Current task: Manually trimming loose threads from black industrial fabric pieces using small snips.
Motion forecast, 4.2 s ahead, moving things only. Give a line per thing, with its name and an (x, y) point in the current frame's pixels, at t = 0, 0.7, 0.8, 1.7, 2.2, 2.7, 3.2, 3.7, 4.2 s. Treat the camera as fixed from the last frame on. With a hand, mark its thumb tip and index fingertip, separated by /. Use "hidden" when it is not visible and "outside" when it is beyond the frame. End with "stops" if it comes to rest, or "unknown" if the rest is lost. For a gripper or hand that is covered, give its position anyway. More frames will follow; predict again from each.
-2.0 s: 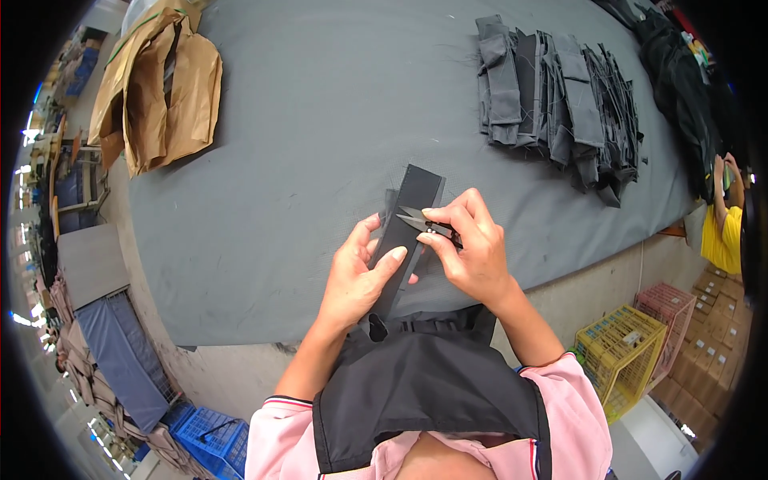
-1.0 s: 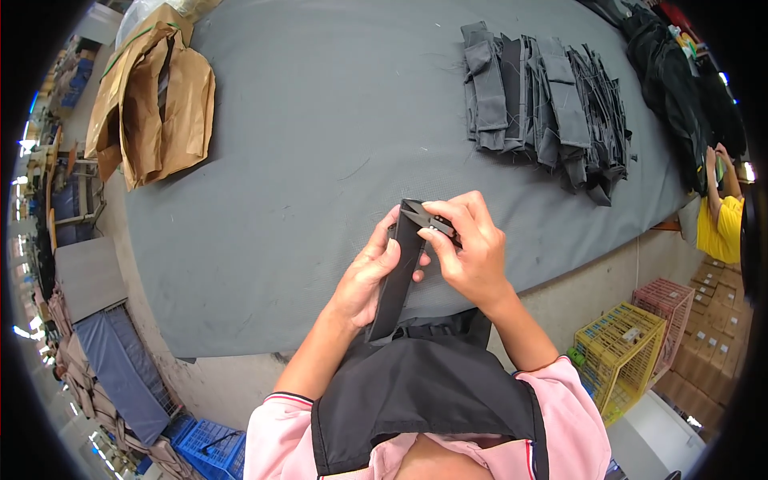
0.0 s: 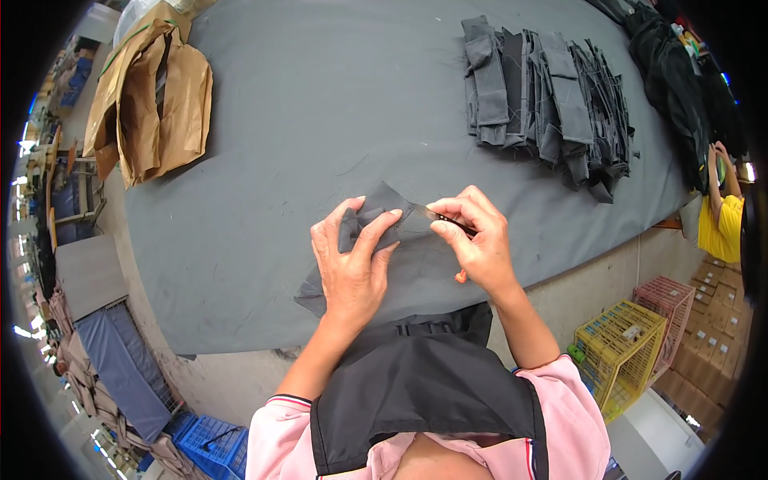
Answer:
dark gray sewn fabric strip: (382, 228) (392, 251) (381, 252) (385, 259) (384, 264) (383, 255) (388, 258) stops
small black thread snips with orange cord: (446, 221) (429, 192) (429, 195) (427, 242) (429, 243) (428, 237) (410, 240) (419, 245) (416, 274)
left hand: (389, 244)/(394, 214) (393, 258)/(378, 213) (396, 251)/(395, 227) (386, 247)/(397, 235) (379, 250)/(396, 239) (391, 248)/(394, 233) (400, 258)/(404, 238) (405, 261)/(407, 241) (393, 258)/(382, 242)
right hand: (435, 226)/(434, 208) (408, 198)/(414, 202) (412, 201)/(416, 200) (422, 244)/(424, 229) (417, 251)/(419, 231) (423, 239)/(423, 226) (413, 245)/(411, 229) (422, 247)/(421, 233) (405, 272)/(407, 263)

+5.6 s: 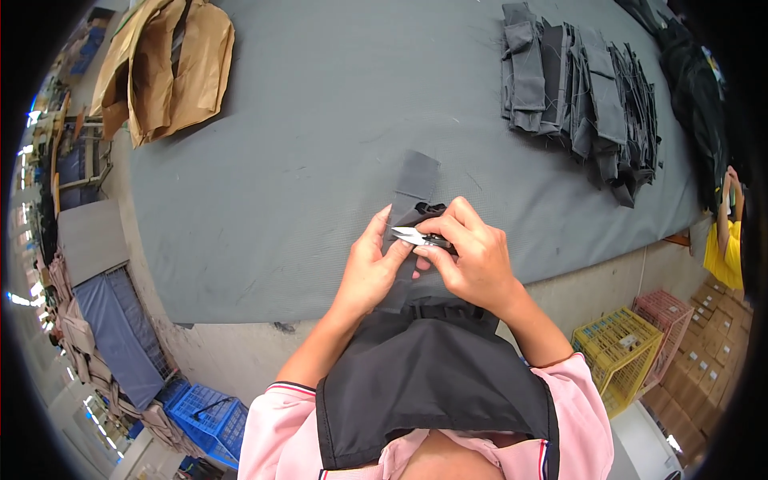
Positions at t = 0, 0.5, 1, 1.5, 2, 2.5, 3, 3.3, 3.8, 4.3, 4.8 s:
dark gray sewn fabric strip: (406, 228) (407, 223) (403, 230) (400, 229) (404, 231) (405, 230) (408, 232) (414, 230) (414, 233) (414, 235) (375, 192)
small black thread snips with orange cord: (424, 239) (432, 237) (471, 226) (456, 221) (451, 223) (454, 223) (463, 228) (452, 223) (434, 222) (433, 224) (444, 226)
left hand: (411, 234)/(403, 207) (412, 235)/(399, 203) (407, 242)/(406, 207) (401, 242)/(407, 214) (405, 247)/(411, 215) (407, 248)/(408, 210) (409, 248)/(412, 215) (414, 254)/(409, 205) (414, 256)/(411, 209) (418, 255)/(410, 210) (362, 179)/(376, 165)
right hand: (426, 245)/(431, 233) (431, 243)/(433, 233) (460, 231)/(469, 214) (454, 227)/(462, 209) (451, 228)/(456, 211) (455, 231)/(460, 215) (456, 232)/(465, 217) (444, 225)/(453, 210) (433, 227)/(439, 209) (438, 228)/(439, 211) (433, 235)/(441, 214)

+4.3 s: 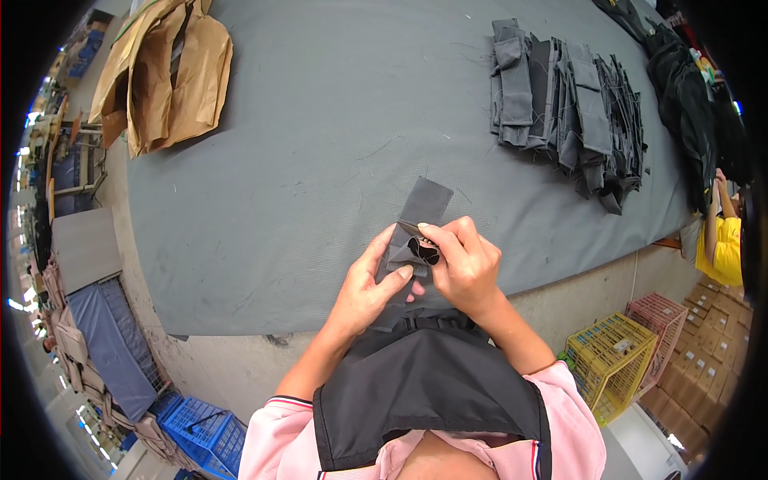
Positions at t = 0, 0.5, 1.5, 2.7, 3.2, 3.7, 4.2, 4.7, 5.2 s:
dark gray sewn fabric strip: (406, 248) (368, 208) (343, 201) (358, 200) (370, 205) (356, 201) stops
small black thread snips with orange cord: (424, 238) (434, 239) (413, 271) (397, 276) (398, 280) (423, 262) (403, 319) (404, 264) (413, 265)
left hand: (410, 268)/(402, 225) (355, 195)/(369, 181) (322, 185)/(333, 175) (343, 183)/(354, 172) (359, 186)/(368, 179) (346, 188)/(351, 171) (353, 184)/(352, 167) (357, 190)/(354, 166) (356, 195)/(353, 169)
right hand: (428, 241)/(429, 225) (424, 248)/(431, 228) (411, 274)/(418, 264) (400, 283)/(404, 266) (403, 288)/(402, 273) (404, 271)/(411, 253) (404, 310)/(391, 291) (409, 271)/(408, 253) (412, 272)/(414, 258)

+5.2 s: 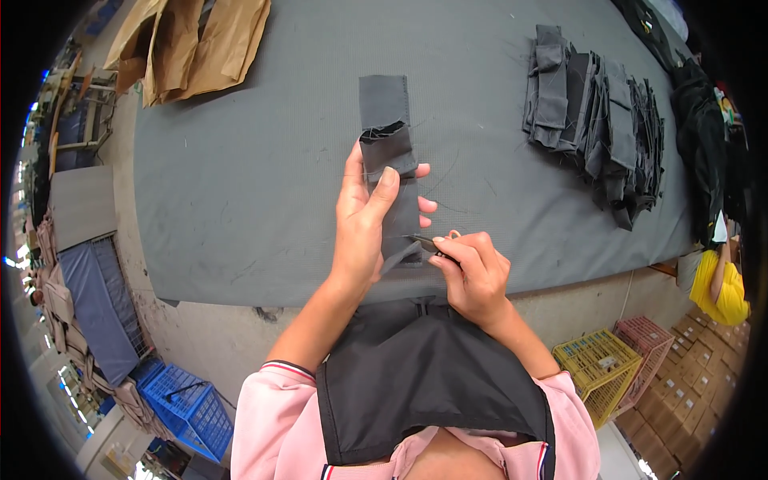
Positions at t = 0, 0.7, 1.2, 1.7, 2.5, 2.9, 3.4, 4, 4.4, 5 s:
dark gray sewn fabric strip: (394, 175) (379, 168) (379, 167) (376, 166) (387, 177) (386, 185) (387, 186) (395, 190) stops
small black thread snips with orange cord: (437, 248) (437, 247) (436, 244) (437, 244) (410, 291) (439, 255) (438, 254) (436, 261) stops
left hand: (393, 166)/(389, 141) (383, 171)/(354, 133) (383, 171)/(354, 133) (381, 172)/(352, 133) (375, 154)/(387, 142) (377, 164)/(377, 144) (373, 164)/(383, 151) (387, 173)/(391, 154) (389, 171)/(393, 154) (393, 174)/(392, 152)
right hand: (433, 256)/(440, 241) (434, 251)/(444, 234) (433, 251)/(442, 235) (433, 249)/(442, 233) (411, 276)/(407, 273) (431, 261)/(446, 241) (434, 261)/(446, 244) (434, 268)/(444, 252) stops

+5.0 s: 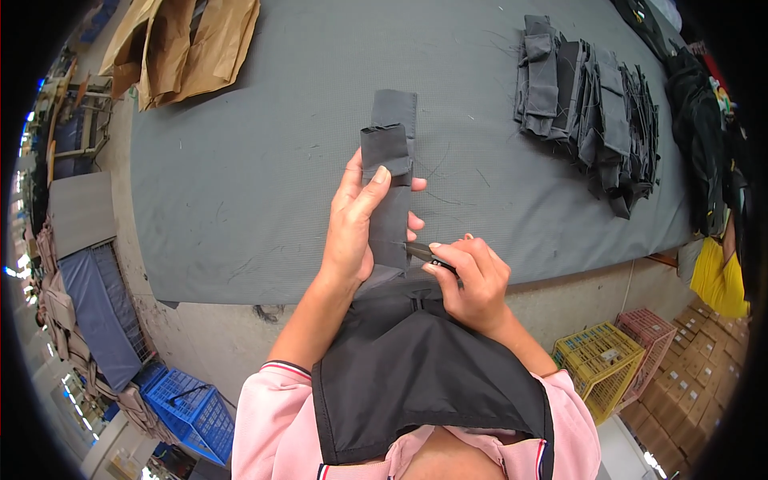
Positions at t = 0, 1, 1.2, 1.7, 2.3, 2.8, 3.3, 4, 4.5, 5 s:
dark gray sewn fabric strip: (391, 185) (395, 187) (400, 191) (407, 204) (428, 230) (390, 246) (393, 251) (400, 256) (385, 224) (389, 199)
small black thread snips with orange cord: (432, 256) (411, 254) (411, 257) (456, 238) (460, 174) (455, 239) (444, 236) (428, 236) (457, 283) (457, 232)
left hand: (383, 165)/(383, 145) (384, 179)/(380, 147) (387, 181)/(390, 153) (387, 193)/(398, 164) (440, 261)/(417, 234) (402, 237)/(392, 213) (403, 240)/(398, 219) (417, 261)/(406, 231) (382, 182)/(381, 195) (375, 193)/(361, 175)
right hand: (430, 264)/(439, 247) (414, 263)/(419, 246) (414, 266)/(419, 251) (430, 239)/(435, 205) (443, 171)/(439, 183) (442, 239)/(455, 222) (437, 243)/(447, 227) (427, 242)/(439, 228) (431, 282)/(438, 251) (434, 238)/(429, 230)

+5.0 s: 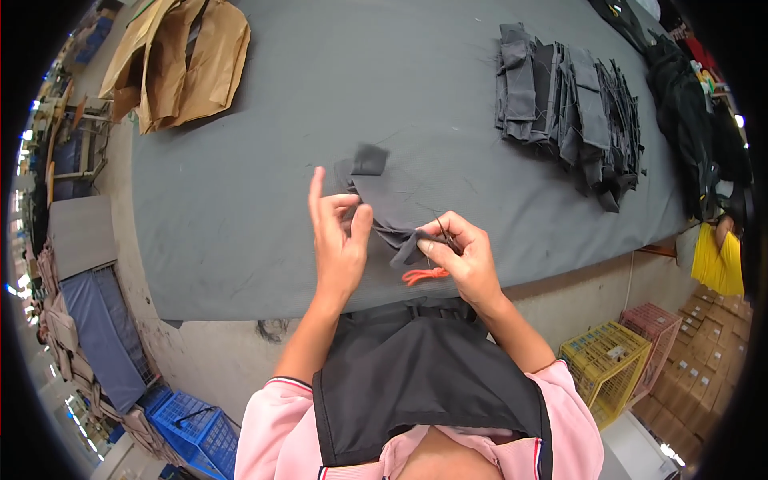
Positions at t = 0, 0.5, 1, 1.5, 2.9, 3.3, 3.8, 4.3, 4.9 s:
dark gray sewn fabric strip: (382, 210) (379, 206) (364, 188) (361, 186) (418, 224) (391, 223) (403, 231) (408, 234) (381, 206)
small black thread snips with orange cord: (448, 238) (435, 221) (467, 240) (441, 233) (445, 190) (449, 239) (453, 252) (426, 256) (459, 242)
left hand: (368, 205)/(355, 189) (408, 234)/(401, 228) (400, 220)/(385, 232) (402, 223)/(396, 226) (400, 222)/(408, 232) (387, 199)/(389, 212) (394, 203)/(390, 230) (399, 208)/(392, 237) (360, 184)/(382, 199)
right hand: (426, 244)/(421, 237) (411, 235)/(415, 235) (457, 243)/(469, 219) (440, 242)/(449, 218) (416, 198)/(427, 205) (432, 241)/(442, 224) (438, 258)/(446, 238) (423, 261)/(437, 249) (441, 243)/(447, 228)

